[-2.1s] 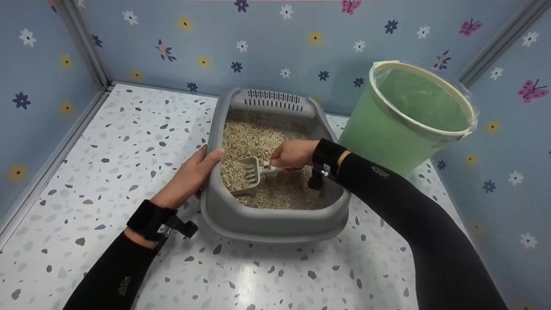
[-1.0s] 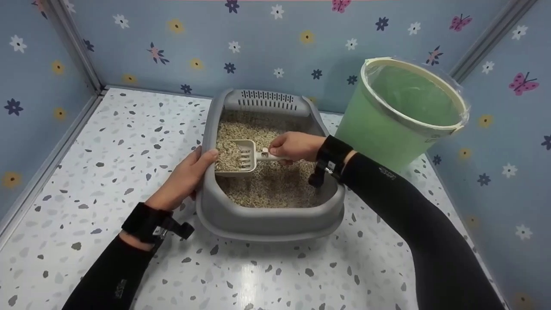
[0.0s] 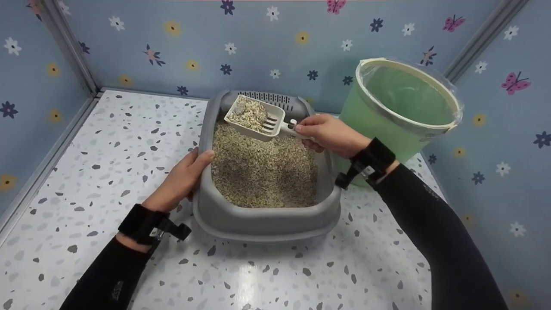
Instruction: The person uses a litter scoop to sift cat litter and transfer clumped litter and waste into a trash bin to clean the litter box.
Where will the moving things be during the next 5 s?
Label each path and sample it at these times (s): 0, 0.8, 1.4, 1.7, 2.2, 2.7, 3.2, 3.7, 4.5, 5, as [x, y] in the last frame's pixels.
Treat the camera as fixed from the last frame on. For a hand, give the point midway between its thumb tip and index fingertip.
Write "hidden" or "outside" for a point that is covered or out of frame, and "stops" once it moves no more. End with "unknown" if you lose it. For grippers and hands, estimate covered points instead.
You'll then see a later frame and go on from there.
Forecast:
beige slotted litter scoop: [265, 121] [292, 117] [287, 123] [292, 132] [299, 145] [292, 157] [293, 155] [333, 114] [418, 77] [410, 85]
right hand: [289, 132] [312, 133] [315, 136] [318, 140] [317, 150] [316, 158] [317, 158] [357, 125] [431, 93] [425, 96]

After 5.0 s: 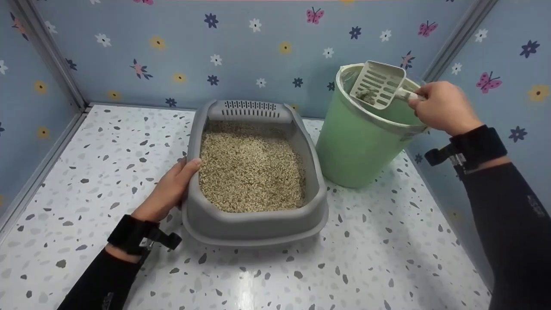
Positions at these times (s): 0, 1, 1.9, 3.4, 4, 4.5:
beige slotted litter scoop: [387, 88] [387, 74] [288, 145] [246, 168] [254, 175] [254, 175]
right hand: [401, 98] [408, 87] [315, 136] [267, 154] [294, 138] [313, 151]

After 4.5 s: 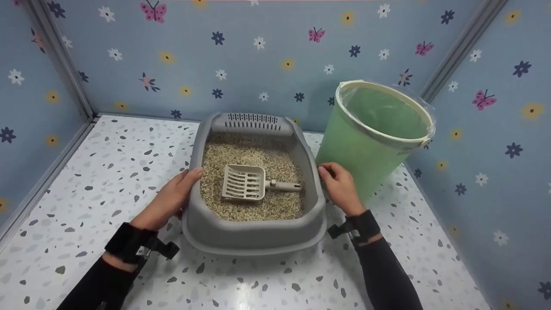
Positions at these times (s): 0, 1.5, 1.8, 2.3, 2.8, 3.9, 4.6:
gray plastic litter box: [254, 183] [245, 185] [245, 184] [239, 181] [239, 181] [230, 181] [230, 179]
left hand: [195, 165] [178, 177] [184, 185] [164, 172] [165, 173] [148, 177] [146, 168]
right hand: [313, 163] [305, 182] [301, 172] [299, 186] [305, 173] [305, 178] [306, 189]

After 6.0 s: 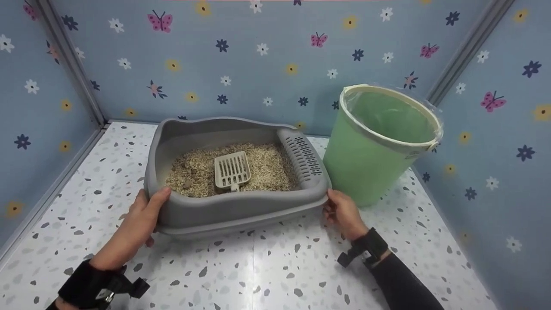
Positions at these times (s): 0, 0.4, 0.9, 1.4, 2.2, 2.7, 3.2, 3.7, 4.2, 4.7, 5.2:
gray plastic litter box: [234, 177] [235, 177] [235, 170] [233, 170] [232, 168] [236, 168] [237, 168] [237, 170] [241, 168] [242, 168] [248, 168]
left hand: [158, 183] [157, 181] [149, 166] [150, 176] [151, 174] [156, 159] [163, 165] [184, 174] [184, 159] [193, 173] [193, 163]
right hand: [322, 191] [323, 191] [314, 201] [317, 186] [309, 181] [309, 194] [312, 190] [314, 190] [309, 205] [317, 189] [312, 204]

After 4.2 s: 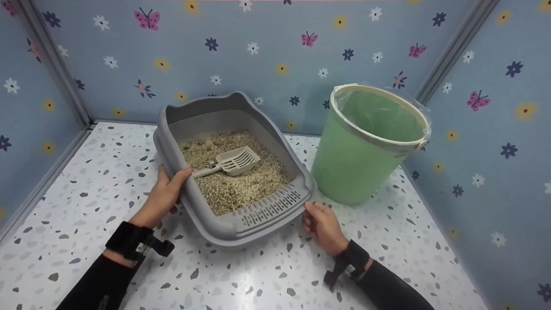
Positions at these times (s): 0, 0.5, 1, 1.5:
left hand: [174, 160] [183, 174] [182, 163] [184, 172]
right hand: [301, 204] [309, 188] [304, 203] [301, 189]

